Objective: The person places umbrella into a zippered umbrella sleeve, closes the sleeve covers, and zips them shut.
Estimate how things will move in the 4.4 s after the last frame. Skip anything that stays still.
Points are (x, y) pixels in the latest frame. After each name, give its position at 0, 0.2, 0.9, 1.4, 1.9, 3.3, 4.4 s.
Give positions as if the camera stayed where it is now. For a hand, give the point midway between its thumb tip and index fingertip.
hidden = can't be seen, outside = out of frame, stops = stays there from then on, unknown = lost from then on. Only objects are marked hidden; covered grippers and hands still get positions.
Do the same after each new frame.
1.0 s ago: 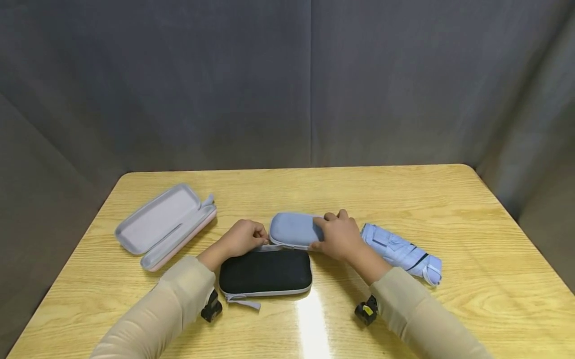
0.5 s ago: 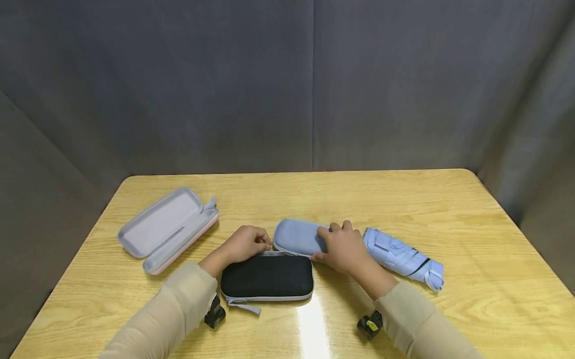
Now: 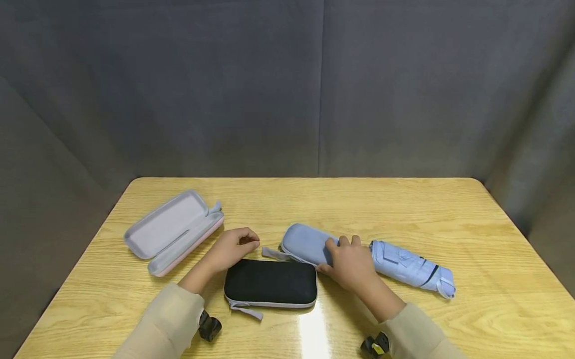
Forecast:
pink zippered case with gray lining: (175, 233) (175, 233) (175, 233) (175, 233) (174, 234) (174, 233) (188, 226)
light blue zippered case: (318, 248) (319, 249) (324, 259) (328, 265) (331, 267) stops
left hand: (262, 239) (253, 239) (207, 235) (172, 238) (154, 243) (145, 241) (154, 231)
right hand: (323, 254) (325, 255) (332, 261) (336, 268) (339, 272) (402, 260) (399, 262)

